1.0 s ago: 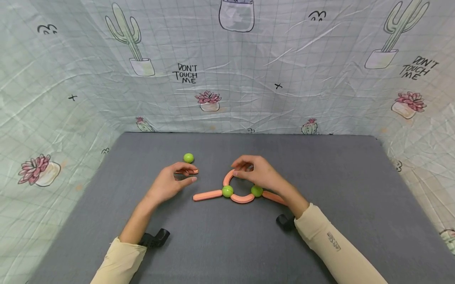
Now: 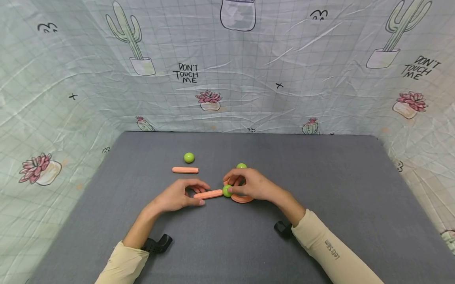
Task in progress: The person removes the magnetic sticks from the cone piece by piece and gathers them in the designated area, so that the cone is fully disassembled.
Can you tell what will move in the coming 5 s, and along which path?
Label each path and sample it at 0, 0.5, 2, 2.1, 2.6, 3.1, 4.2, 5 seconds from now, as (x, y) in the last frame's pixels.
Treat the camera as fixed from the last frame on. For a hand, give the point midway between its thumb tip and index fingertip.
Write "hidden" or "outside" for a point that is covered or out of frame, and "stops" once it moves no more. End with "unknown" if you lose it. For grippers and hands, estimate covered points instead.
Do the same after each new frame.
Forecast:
straight pink magnetic stick: (208, 194) (209, 194) (209, 193) (209, 193) (209, 192) (205, 191) (185, 182) (184, 183)
left hand: (205, 198) (204, 198) (205, 194) (204, 194) (204, 193) (200, 192) (178, 182) (178, 183)

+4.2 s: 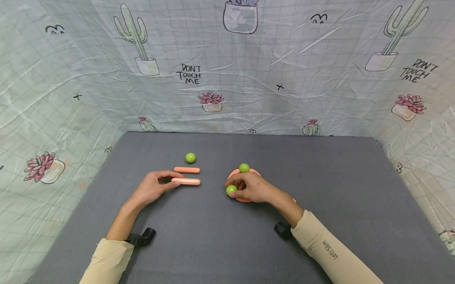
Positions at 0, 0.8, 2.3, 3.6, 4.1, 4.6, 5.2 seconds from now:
left hand: (180, 181) (179, 182) (211, 178) (244, 189) (256, 193) (262, 192) (263, 191)
right hand: (227, 193) (227, 193) (258, 179) (273, 190) (278, 197) stops

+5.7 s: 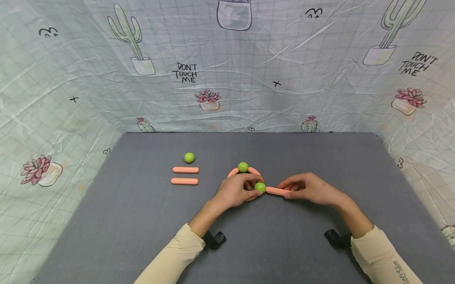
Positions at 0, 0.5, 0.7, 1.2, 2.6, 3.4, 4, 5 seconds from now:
straight pink magnetic stick: (280, 192) (280, 191) (280, 191) (285, 186) (299, 166) stops
left hand: (261, 188) (261, 189) (261, 189) (261, 188) (261, 188) (260, 188) (261, 189) (252, 193)
right hand: (281, 193) (281, 192) (281, 192) (288, 188) (302, 166) (306, 161) (306, 162) (284, 168)

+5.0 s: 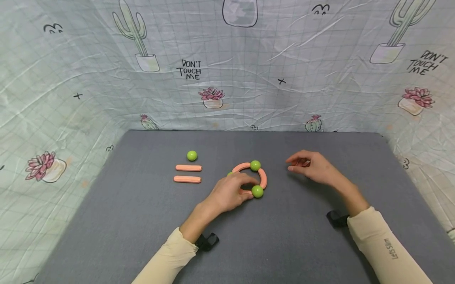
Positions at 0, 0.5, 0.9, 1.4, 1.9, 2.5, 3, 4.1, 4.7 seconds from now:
curved pink magnetic stick: (264, 177) (263, 179) (262, 184) (262, 187) (268, 186) (273, 185) stops
assembly of green balls and curved pink sticks: (247, 178) (248, 177) (248, 177) (249, 178) (245, 178) (244, 179) (239, 179) (237, 181) (235, 181)
left hand: (255, 192) (253, 192) (252, 193) (251, 194) (246, 197) (236, 203) (229, 206) (232, 194) (246, 177)
right hand: (287, 167) (266, 184) (258, 190) (257, 194) (263, 195) (269, 196) (271, 194) (272, 185) (267, 184)

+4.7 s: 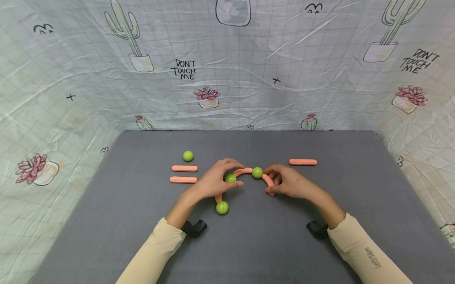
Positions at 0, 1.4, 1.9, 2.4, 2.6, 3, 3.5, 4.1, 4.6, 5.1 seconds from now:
curved pink magnetic stick: (269, 182) (263, 180) (262, 180) (262, 180) (262, 181) (266, 180) (273, 179) (284, 179) (294, 180) (302, 180)
assembly of green balls and curved pink sticks: (231, 181) (226, 195) stops
right hand: (264, 184) (258, 181) (258, 182) (256, 182) (257, 183) (258, 181) (268, 183) (280, 183) (289, 182) (297, 182)

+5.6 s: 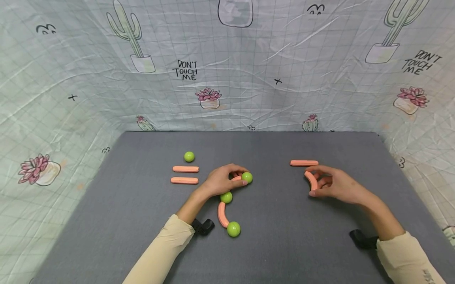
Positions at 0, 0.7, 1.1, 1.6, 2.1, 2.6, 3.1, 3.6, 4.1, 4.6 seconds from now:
curved pink magnetic stick: (313, 181) (321, 181) stops
left hand: (246, 179) (246, 178) (246, 179) (243, 180) (238, 182) stops
right hand: (308, 183) (316, 182) (315, 183) (315, 182) (308, 172) (285, 173) (266, 177) (255, 181) (249, 182) (249, 183)

